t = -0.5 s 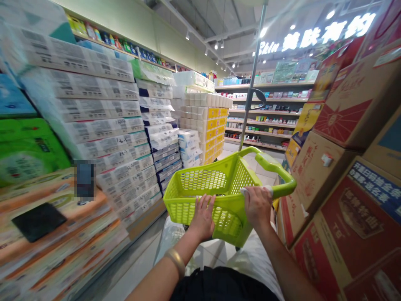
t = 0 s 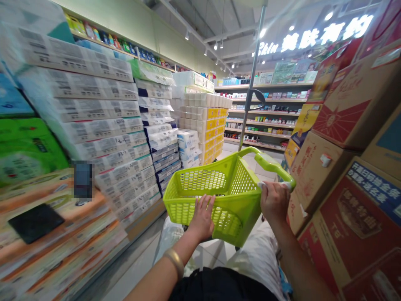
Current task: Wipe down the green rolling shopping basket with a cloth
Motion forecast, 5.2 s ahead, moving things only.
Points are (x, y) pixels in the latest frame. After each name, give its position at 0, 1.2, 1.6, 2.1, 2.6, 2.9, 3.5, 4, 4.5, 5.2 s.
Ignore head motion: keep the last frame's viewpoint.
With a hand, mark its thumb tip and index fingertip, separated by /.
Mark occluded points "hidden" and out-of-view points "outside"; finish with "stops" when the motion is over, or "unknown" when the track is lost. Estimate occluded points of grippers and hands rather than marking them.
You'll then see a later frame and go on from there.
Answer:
green rolling shopping basket: (220, 197) (220, 196) (219, 197) (219, 196) (219, 195) (218, 195) (220, 192) (223, 186) (226, 182) (228, 178)
white cloth: (263, 186) (265, 183) (237, 194) (244, 191) (268, 182) (245, 190) (271, 182) (266, 181) (255, 181) (285, 173)
left hand: (209, 223)/(214, 197) (209, 222)/(214, 196) (208, 222)/(213, 197) (207, 222)/(213, 197) (206, 220)/(213, 196) (205, 220)/(212, 196) (202, 213)/(210, 190) (203, 203)/(209, 183) (229, 203)/(234, 180) (239, 207)/(242, 184)
right hand: (264, 185)/(263, 183) (264, 184)/(263, 183) (236, 195)/(234, 193) (245, 192)/(242, 189) (268, 183)/(266, 182) (248, 190)/(245, 189) (271, 182)/(269, 181) (267, 182)/(264, 181) (259, 180)/(256, 181) (279, 173)/(273, 177)

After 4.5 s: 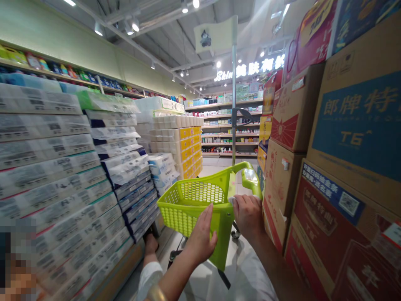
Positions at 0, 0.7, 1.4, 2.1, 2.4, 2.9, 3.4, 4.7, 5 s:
green rolling shopping basket: (204, 209) (207, 203) (200, 195) (193, 204) (194, 206) (191, 209) (187, 212) stops
white cloth: (232, 201) (258, 186) (196, 203) (198, 199) (215, 184) (207, 187) (188, 197) (203, 197) (197, 196)
left hand: (212, 232)/(213, 205) (223, 234)/(222, 205) (203, 222)/(192, 200) (191, 221)/(186, 217) (185, 221)/(179, 219) (176, 206)/(174, 220) (174, 208)/(175, 219) (178, 207)/(175, 222) (177, 209)/(174, 224)
right hand: (235, 199)/(233, 201) (252, 187)/(249, 192) (203, 204)/(198, 204) (202, 198)/(198, 198) (217, 182)/(214, 184) (208, 185)/(208, 191) (191, 194)/(192, 202) (208, 201)/(202, 196) (201, 195)/(198, 195)

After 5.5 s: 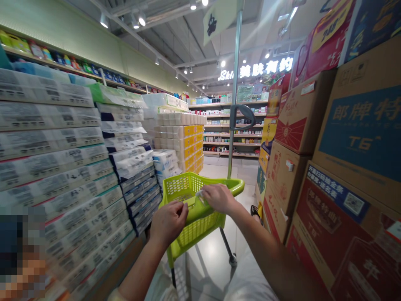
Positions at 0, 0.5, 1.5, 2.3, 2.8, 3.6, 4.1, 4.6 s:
green rolling shopping basket: (193, 209) (194, 213) (194, 211) (196, 209) (195, 210) (199, 201) (199, 199) (210, 205)
white cloth: (200, 195) (191, 203) (209, 201) (208, 192) (204, 195) (224, 191) (216, 201) hidden
left hand: (187, 204)/(182, 218) (187, 205)/(181, 218) (188, 206)/(183, 219) (187, 206)/(182, 221) (187, 207)/(181, 222) (173, 193)/(172, 196) (206, 205)/(209, 204) (198, 205)/(197, 214)
right hand: (202, 191)/(202, 196) (192, 203)/(189, 204) (207, 213)/(199, 204) (210, 191)/(207, 192) (205, 191)/(203, 196) (225, 190)/(221, 191) (221, 204)/(214, 200) unknown

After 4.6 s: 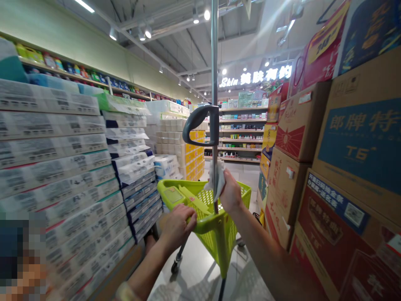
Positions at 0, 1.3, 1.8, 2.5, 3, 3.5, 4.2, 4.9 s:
green rolling shopping basket: (210, 213) (196, 228) (193, 235) (195, 227) (203, 212) (209, 197) (207, 192) (201, 191)
white cloth: hidden (203, 117) (155, 113) (175, 146) (186, 179) (191, 196) (186, 195) (185, 197)
left hand: (197, 213)/(196, 222) (155, 148)/(163, 138) (150, 146)/(162, 139) (150, 146)/(157, 137) (158, 148)/(160, 137) (189, 190)/(189, 186) (182, 182)/(181, 184) (182, 196)/(175, 183)

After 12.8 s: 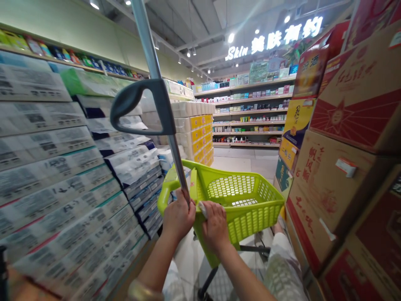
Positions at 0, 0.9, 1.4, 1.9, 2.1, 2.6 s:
green rolling shopping basket: (223, 206) (222, 211) (220, 212) (220, 212) (220, 214) (220, 216)
white cloth: (203, 208) (192, 213) (191, 216) (213, 214) (202, 217) (197, 221)
left hand: (190, 201)/(186, 194) (187, 207)/(180, 197) (184, 209)/(178, 197) (186, 212)/(180, 199) (186, 213)/(178, 200) (186, 216)/(177, 202)
right hand: (206, 220)/(201, 203) (193, 224)/(189, 208) (193, 227)/(187, 210) (198, 231)/(192, 212) (207, 230)/(200, 214) (200, 234)/(194, 218)

